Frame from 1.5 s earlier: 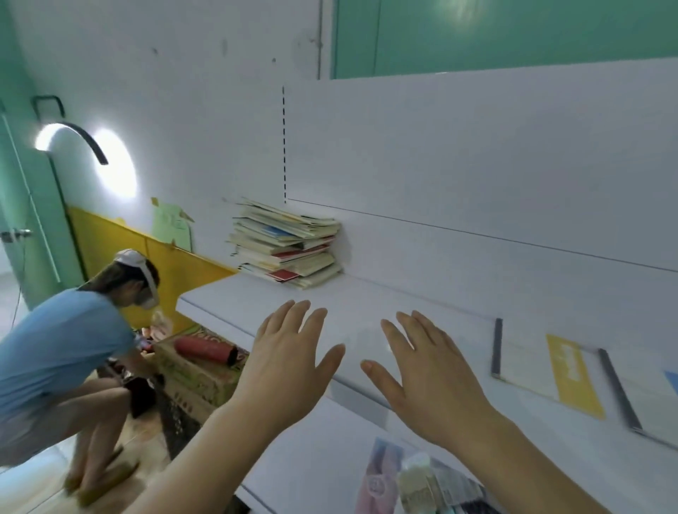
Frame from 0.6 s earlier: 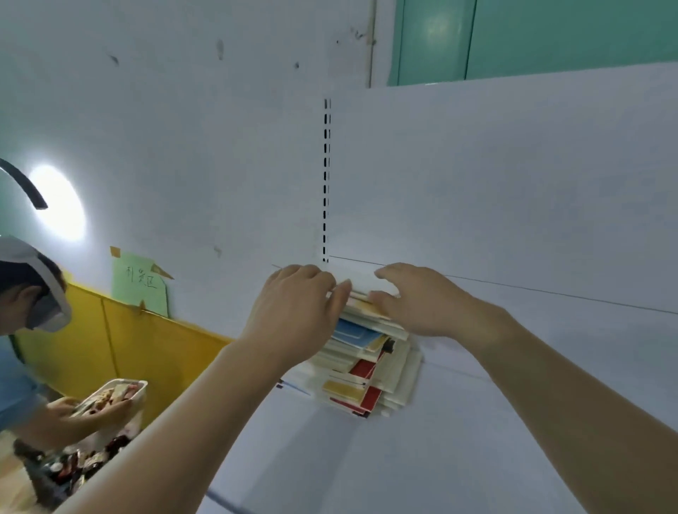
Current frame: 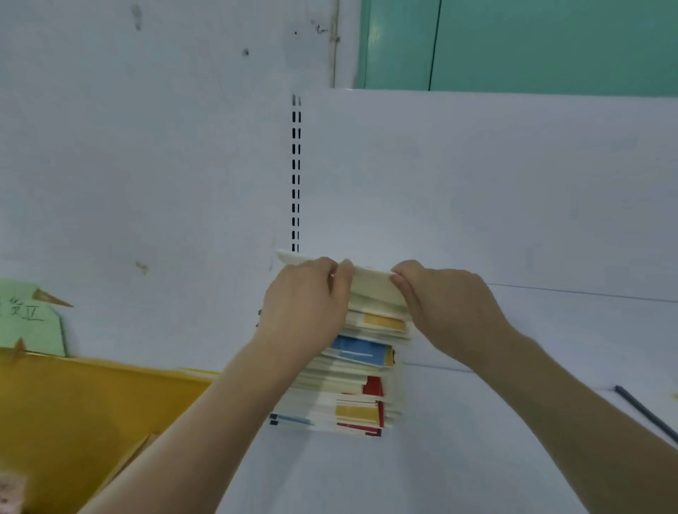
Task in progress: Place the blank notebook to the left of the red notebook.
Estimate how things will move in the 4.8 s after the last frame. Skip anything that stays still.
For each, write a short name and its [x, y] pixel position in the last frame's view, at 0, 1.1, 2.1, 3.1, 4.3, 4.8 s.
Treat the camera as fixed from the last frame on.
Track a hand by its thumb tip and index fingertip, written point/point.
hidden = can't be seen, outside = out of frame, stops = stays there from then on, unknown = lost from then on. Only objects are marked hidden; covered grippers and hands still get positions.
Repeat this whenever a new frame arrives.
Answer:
cream blank notebooks: [358, 281] [301, 256] [405, 243] [594, 384] [609, 435] [613, 435]
left hand: [348, 259]/[339, 290] [263, 251]/[270, 242] [401, 252]/[392, 236] [549, 356]/[549, 358] [632, 488]/[568, 441] [624, 486]/[572, 424]
right hand: [394, 275]/[398, 278] [390, 293]/[388, 289] [403, 331]/[408, 282] [664, 416]/outside outside/[665, 458] outside

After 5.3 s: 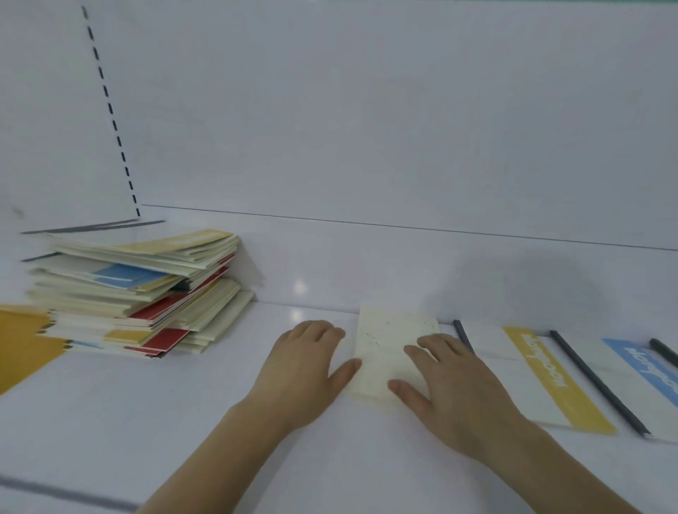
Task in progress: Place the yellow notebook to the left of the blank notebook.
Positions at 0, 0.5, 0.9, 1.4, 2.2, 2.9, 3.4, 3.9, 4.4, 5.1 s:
yellow-striped notebooks: [143, 238] [143, 238] [171, 240] [172, 189] [94, 198] [184, 205] [263, 223] [473, 276] [550, 351] [499, 370]
left hand: [360, 356]/[347, 324] [115, 248]/[118, 243] [75, 248]/[102, 257] [29, 189]/[16, 160] outside [1, 195]/[10, 184] [118, 225]/[133, 213] [389, 304]/[377, 234] [600, 452]/[540, 327] [529, 412]/[481, 389]
right hand: [394, 376]/[404, 347] [193, 280]/[218, 253] [145, 240]/[170, 254] [148, 200]/[166, 176] [156, 235]/[157, 258] [165, 222]/[163, 237] [229, 277]/[251, 221] [529, 383]/[539, 313] [643, 465]/[662, 377] [575, 426]/[557, 375]

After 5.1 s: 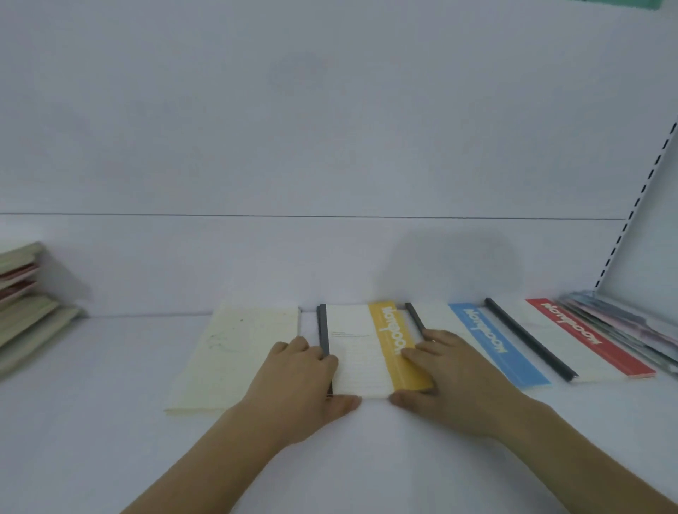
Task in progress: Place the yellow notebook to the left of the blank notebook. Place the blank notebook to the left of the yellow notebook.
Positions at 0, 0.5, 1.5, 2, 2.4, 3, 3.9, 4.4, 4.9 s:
yellow-striped notebooks: [369, 348] [358, 346] [383, 332] stops
cream blank notebooks: [16, 251] [16, 251] [16, 251] [16, 251] [5, 256] outside outside outside [95, 273]
left hand: [358, 390]/[322, 375] [357, 391]/[328, 370] outside outside outside outside outside outside outside
right hand: [391, 396]/[396, 347] [394, 391]/[396, 351] [4, 449]/[84, 351] outside outside outside outside outside outside/[49, 249]

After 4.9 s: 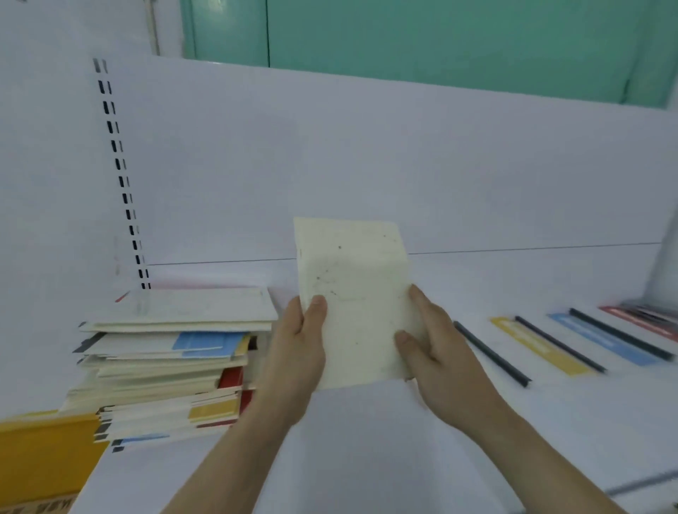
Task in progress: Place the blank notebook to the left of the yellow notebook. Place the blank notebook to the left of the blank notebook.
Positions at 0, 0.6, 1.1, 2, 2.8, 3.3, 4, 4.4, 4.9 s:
cream blank notebooks: [355, 302] [455, 345] [454, 362] [447, 353] stops
cream speckled blank notebooks: [185, 307] [185, 307] [185, 307] [185, 307] [203, 301] [176, 257] [100, 272] [222, 248] [335, 293]
left hand: [317, 293]/[330, 297] [469, 372]/[422, 342] [463, 409]/[425, 374] [413, 339]/[388, 323] [192, 310]/[198, 326] [133, 267]/[130, 252] [32, 277]/[38, 263] [183, 246]/[201, 246] [282, 278]/[296, 278]
right hand: [398, 328]/[410, 283] [486, 353]/[483, 322] [493, 412]/[479, 370] [441, 346]/[426, 321] [239, 303]/[251, 312] [232, 290]/[229, 277] [266, 231]/[274, 244] [208, 323]/[218, 288] [364, 315]/[393, 257]

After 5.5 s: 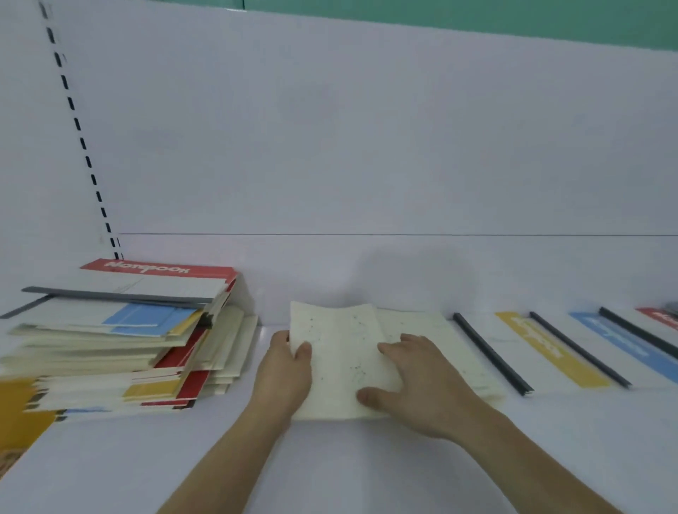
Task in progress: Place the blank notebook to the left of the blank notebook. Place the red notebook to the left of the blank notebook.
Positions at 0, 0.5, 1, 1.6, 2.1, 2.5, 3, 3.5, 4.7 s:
cream speckled blank notebooks: [339, 358] [331, 368] [326, 366] [326, 365] [337, 369] stops
red-striped notebooks: [143, 281] [143, 281] [143, 281] [143, 281] [143, 281] [174, 280] [145, 246] [119, 217] [198, 222]
left hand: [302, 336]/[299, 333] [311, 351]/[284, 334] [312, 411]/[297, 359] [304, 406]/[292, 372] [312, 371]/[297, 340] [164, 286]/[163, 296] [114, 258]/[132, 272] outside [106, 238]/[112, 214]
right hand: [358, 387]/[379, 332] [343, 412]/[363, 359] [337, 414]/[357, 365] [343, 411]/[360, 364] [332, 364]/[340, 337] [203, 295]/[215, 259] [182, 267]/[191, 271] [161, 279]/[178, 255] [144, 288]/[170, 243]

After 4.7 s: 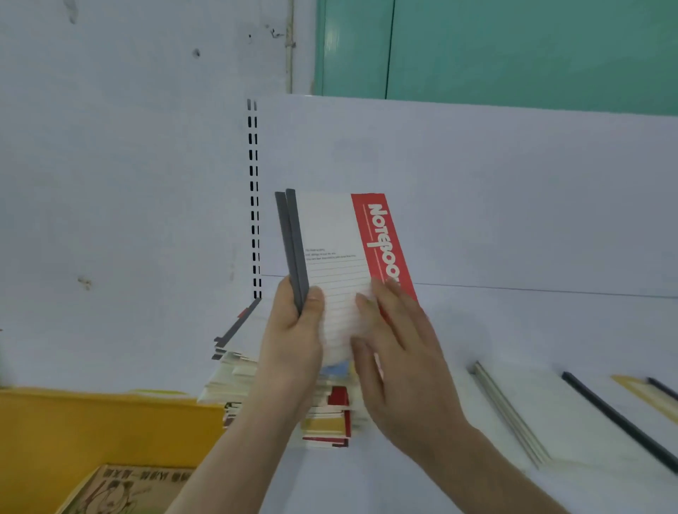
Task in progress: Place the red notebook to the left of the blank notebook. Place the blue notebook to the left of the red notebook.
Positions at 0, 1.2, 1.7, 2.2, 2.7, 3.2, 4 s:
red-striped notebooks: [344, 270] outside outside outside outside outside outside
left hand: [314, 287]/[323, 268] outside outside outside outside outside outside
right hand: [358, 334]/[362, 294] outside outside outside outside outside outside

